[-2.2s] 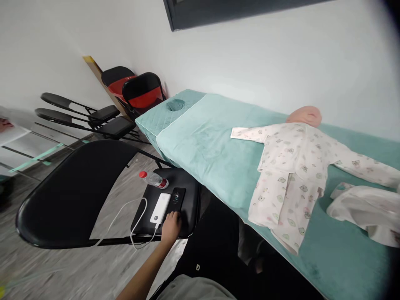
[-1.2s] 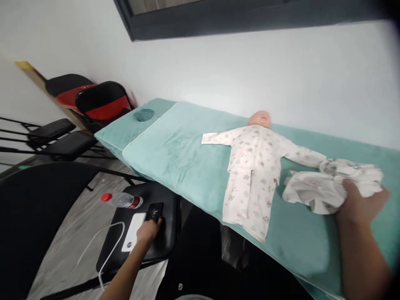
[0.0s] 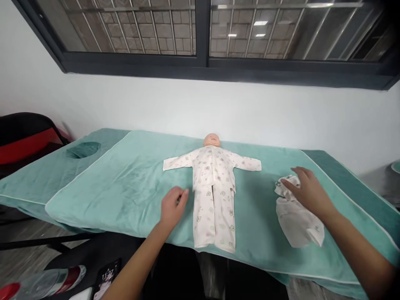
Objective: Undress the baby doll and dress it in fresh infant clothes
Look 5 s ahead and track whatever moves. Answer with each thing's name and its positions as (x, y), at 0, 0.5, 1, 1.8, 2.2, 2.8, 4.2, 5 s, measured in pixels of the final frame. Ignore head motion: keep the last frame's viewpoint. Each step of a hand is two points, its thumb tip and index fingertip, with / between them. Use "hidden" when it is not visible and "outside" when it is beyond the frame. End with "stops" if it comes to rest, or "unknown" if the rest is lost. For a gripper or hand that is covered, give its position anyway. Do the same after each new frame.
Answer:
pastel-print baby shirt: (213, 167) (211, 174) (212, 174) (212, 174) (212, 174) (209, 177) (236, 167) (190, 174)
left hand: (186, 192)/(184, 201) (207, 149)/(212, 148) (208, 150)/(214, 149) (207, 154)/(214, 154) (207, 156)/(214, 159) (211, 163)/(212, 165) (187, 144)/(188, 144) (183, 153)/(183, 152)
right hand: (280, 182)/(286, 171) (212, 149)/(214, 153) (218, 146)/(221, 153) (215, 155)/(219, 159) (218, 152)/(219, 158) (213, 167)/(218, 171) (262, 147)/(263, 154) (227, 154)/(228, 150)

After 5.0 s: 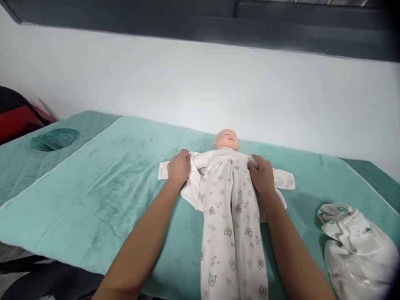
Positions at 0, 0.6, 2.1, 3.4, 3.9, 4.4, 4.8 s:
baby doll: (228, 179) (225, 181) (228, 176) (217, 169) (208, 165) (220, 178) (220, 178)
pastel-print baby shirt: (196, 182) (191, 189) (195, 186) (265, 190) (260, 186) (264, 199) (264, 199)
pastel-print baby pants: (233, 229) (233, 229) (233, 229) (233, 229) (233, 229) (233, 229) (223, 233)
left hand: (188, 155)/(188, 153) (191, 161)/(193, 159) (188, 164)/(190, 156) (255, 168)/(254, 166) (246, 157)/(247, 152) (261, 178)/(254, 171) (207, 178)/(205, 164)
right hand: (250, 162)/(250, 155) (198, 164)/(197, 160) (256, 168)/(257, 163) (273, 165)/(272, 166) (275, 166)/(276, 167) (286, 164)/(280, 163) (240, 188)/(240, 169)

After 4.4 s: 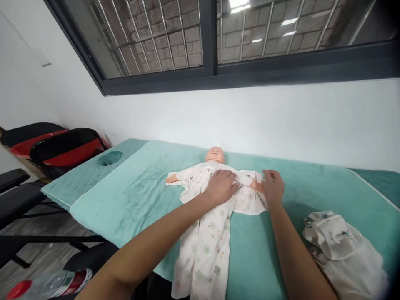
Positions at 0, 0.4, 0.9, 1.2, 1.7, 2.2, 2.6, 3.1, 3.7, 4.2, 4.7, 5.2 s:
baby doll: (209, 179) (209, 179) (209, 179) (209, 179) (209, 179) (209, 179) (209, 179) (209, 179) (209, 179) (209, 179) (209, 179) (208, 188)
pastel-print baby pants: (205, 243) (204, 225) (203, 238) (201, 241) (202, 256) (205, 285) (202, 290) (203, 298) outside hidden (157, 244) (153, 221)
left hand: (238, 182)/(235, 177) (196, 182)/(198, 172) (194, 190)/(190, 191) (189, 203)/(192, 193) (187, 216)/(187, 214) (186, 250)/(182, 254) outside/(189, 266) (187, 297)/(193, 272) outside (153, 251)/(167, 184) (161, 214)/(160, 201) (195, 202)/(207, 207)
right hand: (267, 171)/(265, 172) (223, 191)/(225, 176) (223, 193)/(231, 195) (223, 199)/(232, 201) (221, 222)/(229, 228) (225, 268)/(235, 274) outside/(213, 276) outside outside unknown

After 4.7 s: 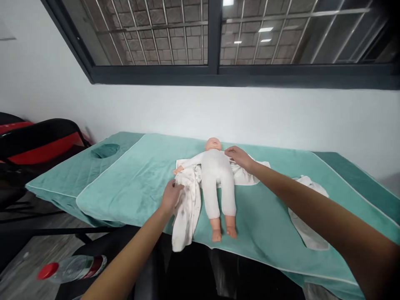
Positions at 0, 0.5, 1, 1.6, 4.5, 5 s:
baby doll: (216, 167) (215, 167) (174, 152) (164, 152) stops
pastel-print baby pants: (188, 207) outside stops
white baby shirt with teal print: (311, 229) (311, 229) hidden hidden (347, 204) (334, 207)
white baby pants with teal print: (305, 182) (305, 182) hidden hidden (322, 185) (309, 189)
left hand: (186, 186)/(181, 178) (211, 176)/(219, 180) (165, 158)/(174, 163) (149, 168)/(147, 162) (219, 276)/(223, 261) (240, 256)/(243, 248)
right hand: (224, 152)/(225, 151) (216, 149)/(216, 150) (180, 136)/(181, 134) (198, 144)/(204, 152) (343, 206)/(348, 201) (346, 188)/(344, 188)

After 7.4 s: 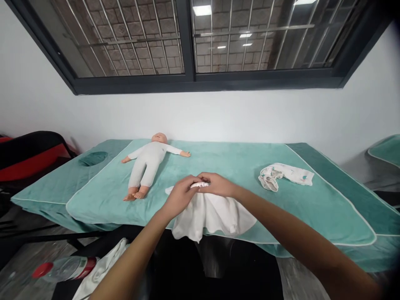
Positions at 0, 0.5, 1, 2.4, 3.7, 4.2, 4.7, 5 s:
white baby shirt with teal print: (208, 212) (206, 185) (215, 211) (210, 177) (213, 170) stops
left hand: (197, 189)/(202, 188) (175, 167)/(182, 158) (173, 181)/(179, 178) (188, 158)/(189, 157) (226, 182)/(228, 180) (229, 183)/(227, 186) (224, 178)/(223, 183) (225, 179)/(223, 183)
right hand: (197, 193)/(196, 185) (228, 170)/(238, 170) (249, 200)/(258, 196) (233, 160)/(228, 158) (245, 155)/(246, 155) (234, 162)/(237, 166) (233, 164)/(235, 164) (237, 162)/(237, 164)

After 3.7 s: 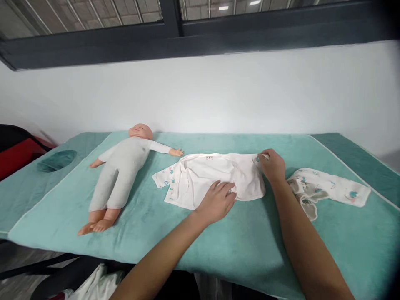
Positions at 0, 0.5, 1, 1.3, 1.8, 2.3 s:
left hand: (234, 201)/(237, 196) (238, 205)/(235, 205) (230, 195)/(228, 199) (231, 195)/(229, 198) (251, 197)/(241, 182) (244, 195)/(246, 187)
right hand: (261, 155)/(261, 155) (244, 165)/(248, 170) (243, 169)/(245, 167) (249, 165)/(248, 167) (240, 167)/(240, 164) (236, 160)/(237, 157)

